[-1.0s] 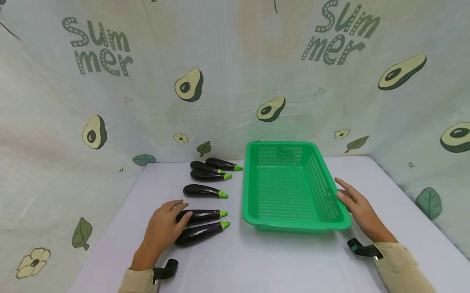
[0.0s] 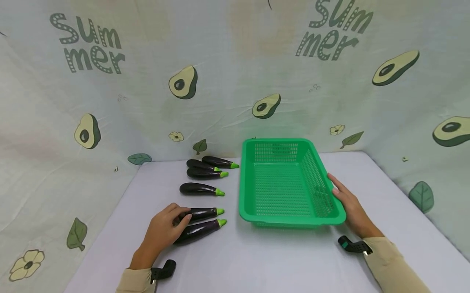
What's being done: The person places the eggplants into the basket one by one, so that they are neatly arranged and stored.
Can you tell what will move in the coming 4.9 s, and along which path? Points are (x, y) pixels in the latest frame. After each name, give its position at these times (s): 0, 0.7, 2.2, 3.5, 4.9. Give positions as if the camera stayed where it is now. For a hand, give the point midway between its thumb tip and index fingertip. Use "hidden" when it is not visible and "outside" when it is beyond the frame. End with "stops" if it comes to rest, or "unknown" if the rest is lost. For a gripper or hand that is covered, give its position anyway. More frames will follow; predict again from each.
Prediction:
dark purple eggplant with green stem: (199, 230) (200, 231) (198, 228) (201, 193) (220, 175)
left hand: (190, 218) (194, 227) (194, 233) (196, 198) (217, 179)

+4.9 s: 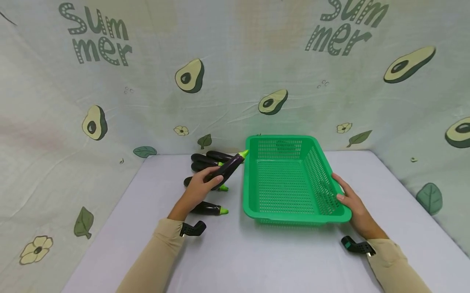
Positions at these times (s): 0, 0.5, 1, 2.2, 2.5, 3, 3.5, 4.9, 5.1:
dark purple eggplant with green stem: (225, 170) (232, 166) (243, 155) (263, 149) (268, 146) (270, 143) (278, 140) (282, 156) (282, 155)
left hand: (222, 174) (229, 169) (241, 159) (257, 150) (263, 148) (267, 144) (276, 144) (281, 156) (280, 156)

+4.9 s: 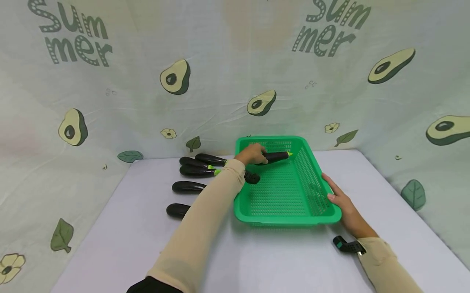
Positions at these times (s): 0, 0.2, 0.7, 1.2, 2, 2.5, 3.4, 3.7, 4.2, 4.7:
left hand: (270, 158) (270, 157) (267, 158) (264, 158) (263, 157) (262, 159) (265, 145) (247, 141) (215, 162) (197, 182)

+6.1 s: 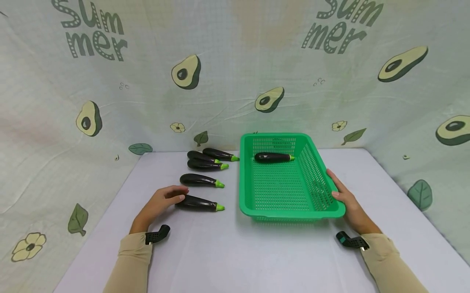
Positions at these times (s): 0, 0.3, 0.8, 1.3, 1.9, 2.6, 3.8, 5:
dark purple eggplant with green stem: (198, 204) (197, 204) (198, 204) (197, 203) (196, 204) (196, 202) (197, 190) (199, 182)
left hand: (185, 196) (187, 199) (188, 201) (188, 203) (190, 203) (189, 203) (189, 195) (191, 188)

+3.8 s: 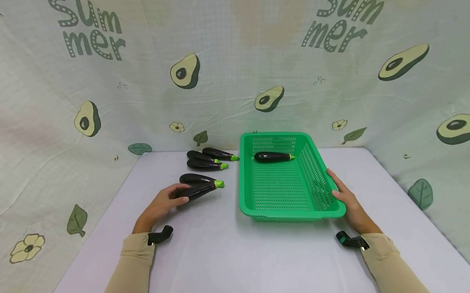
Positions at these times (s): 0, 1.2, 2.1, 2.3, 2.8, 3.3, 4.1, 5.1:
dark purple eggplant with green stem: (197, 191) (199, 183) (214, 180) (215, 178) (220, 175) (221, 168) (235, 154) (255, 146)
left hand: (188, 195) (191, 188) (207, 184) (208, 182) (214, 179) (215, 171) (229, 157) (249, 148)

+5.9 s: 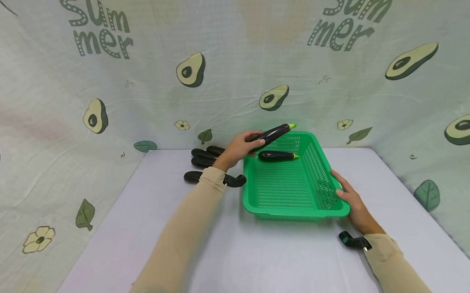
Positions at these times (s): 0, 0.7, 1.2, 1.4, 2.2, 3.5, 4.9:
dark purple eggplant with green stem: (271, 136) (279, 141) (284, 142) (284, 144) (287, 146) (284, 157) (282, 161)
left hand: (266, 137) (276, 140) (279, 141) (280, 142) (285, 147) (281, 158) (278, 160)

